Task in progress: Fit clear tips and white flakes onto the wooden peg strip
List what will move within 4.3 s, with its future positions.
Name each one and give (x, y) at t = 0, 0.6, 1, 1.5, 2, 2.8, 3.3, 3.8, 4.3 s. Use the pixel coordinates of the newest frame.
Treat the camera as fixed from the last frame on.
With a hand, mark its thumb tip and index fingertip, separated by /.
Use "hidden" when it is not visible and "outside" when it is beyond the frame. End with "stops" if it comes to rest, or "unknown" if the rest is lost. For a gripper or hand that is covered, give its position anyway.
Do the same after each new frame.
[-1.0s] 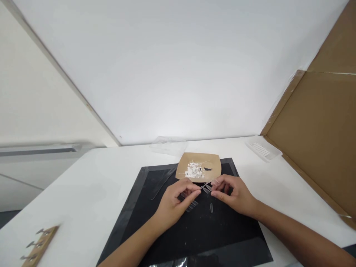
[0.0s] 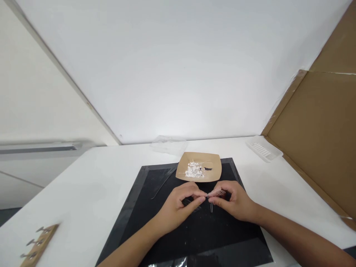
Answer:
strip of clear nail tips: (204, 199) (202, 204) (200, 210) (199, 216) (199, 214) (199, 211) (199, 205) stops
left hand: (204, 198)/(208, 199) (205, 197)/(206, 207) (206, 200)/(205, 213) (209, 206)/(205, 217) (209, 203)/(205, 212) (209, 199)/(205, 209) (205, 193)/(205, 200) (204, 193)/(205, 201) (203, 191)/(205, 198)
right hand: (209, 201)/(211, 200) (208, 203)/(209, 201) (208, 203)/(211, 196) (207, 201)/(210, 200) (209, 202)/(208, 198) (211, 201)/(206, 194) (209, 197)/(212, 193) (207, 205)/(214, 202) (207, 197)/(211, 195)

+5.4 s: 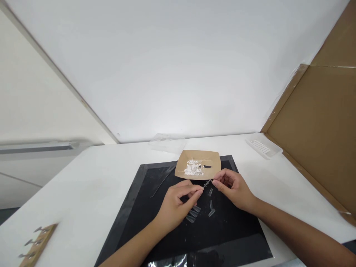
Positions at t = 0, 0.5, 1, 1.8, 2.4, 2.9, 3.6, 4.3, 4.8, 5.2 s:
right hand: (213, 182)/(215, 181) (215, 189)/(209, 182) (217, 195)/(209, 187) (214, 194)/(214, 190) (216, 186)/(214, 179) (215, 192)/(213, 186) (218, 198)/(210, 186) (217, 197)/(217, 194) (216, 188)/(219, 184) (217, 178)/(221, 182)

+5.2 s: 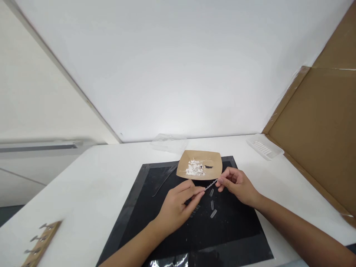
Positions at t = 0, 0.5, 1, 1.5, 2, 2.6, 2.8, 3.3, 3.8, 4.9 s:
strip of clear nail tips: (200, 194) (200, 194) (196, 189) (192, 191) (201, 188) (204, 194) (205, 195) (208, 198) (206, 191) (208, 194)
clear nail tip: hidden (219, 180) (218, 183) (214, 197) (215, 199) stops
left hand: (201, 193)/(207, 191) (200, 192)/(206, 190) (196, 188)/(202, 186) (193, 183)/(197, 182) (200, 190)/(205, 187) (200, 195)/(206, 192) (199, 196)/(206, 193) (201, 200)/(208, 199) (200, 195)/(206, 192) (200, 198)/(208, 193)
right hand: (218, 178)/(222, 182) (216, 182)/(220, 182) (214, 186)/(219, 191) (217, 194)/(215, 192) (216, 190)/(213, 185) (215, 195)/(217, 198) (214, 200)/(215, 201) (214, 187)/(213, 185) (216, 185)/(217, 184) (211, 196)/(207, 188)

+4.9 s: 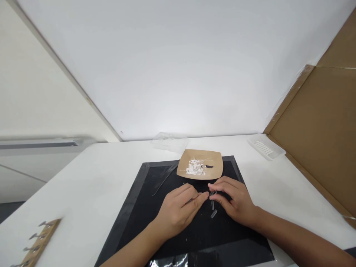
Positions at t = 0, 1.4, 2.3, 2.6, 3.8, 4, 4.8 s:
right hand: (212, 197)/(208, 188) (213, 191)/(214, 189) (211, 197)/(207, 191) (212, 197)/(206, 193) (221, 185)/(217, 187) (220, 185)/(216, 188) (216, 189)/(217, 198)

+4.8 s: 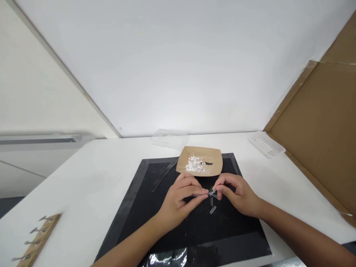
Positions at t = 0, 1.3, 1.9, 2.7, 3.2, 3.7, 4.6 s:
left hand: (205, 195)/(210, 194) (205, 194)/(208, 194) (204, 195)/(210, 195) (210, 206)/(213, 206) (208, 200)/(213, 192) (207, 200)/(212, 194) (204, 198)/(209, 198)
right hand: (216, 186)/(216, 195) (214, 196)/(213, 193) (215, 189)/(215, 190) (210, 197)/(208, 193) (212, 192)/(205, 192) (215, 197)/(205, 188) (212, 198)/(205, 183)

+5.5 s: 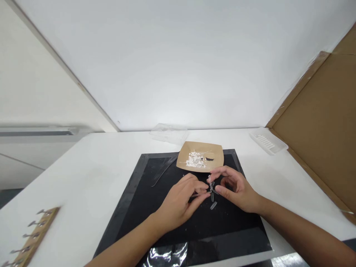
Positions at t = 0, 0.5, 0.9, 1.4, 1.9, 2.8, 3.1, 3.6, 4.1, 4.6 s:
strip of clear nail tips: (208, 188) (205, 187) (202, 189) (199, 185) (198, 183) (202, 189) (204, 191) (204, 190) (210, 197) (202, 189)
short clear plastic runner piece: hidden hidden hidden (214, 177) (217, 165) hidden hidden hidden hidden hidden
left hand: (206, 193)/(207, 190) (203, 186)/(206, 187) (206, 188)/(208, 188) (201, 181)/(203, 183) (200, 179)/(200, 177) (207, 189)/(206, 190) (209, 194)/(209, 190) (206, 191)/(211, 191) (206, 196)/(214, 198) (202, 188)/(208, 188)
right hand: (216, 188)/(211, 174) (213, 191)/(214, 183) (213, 186)/(218, 188) (217, 181)/(219, 185) (220, 165)/(219, 166) (210, 186)/(212, 189) (212, 182)/(215, 188) (213, 185)/(215, 189) (214, 192)/(215, 198) (213, 185)/(215, 186)

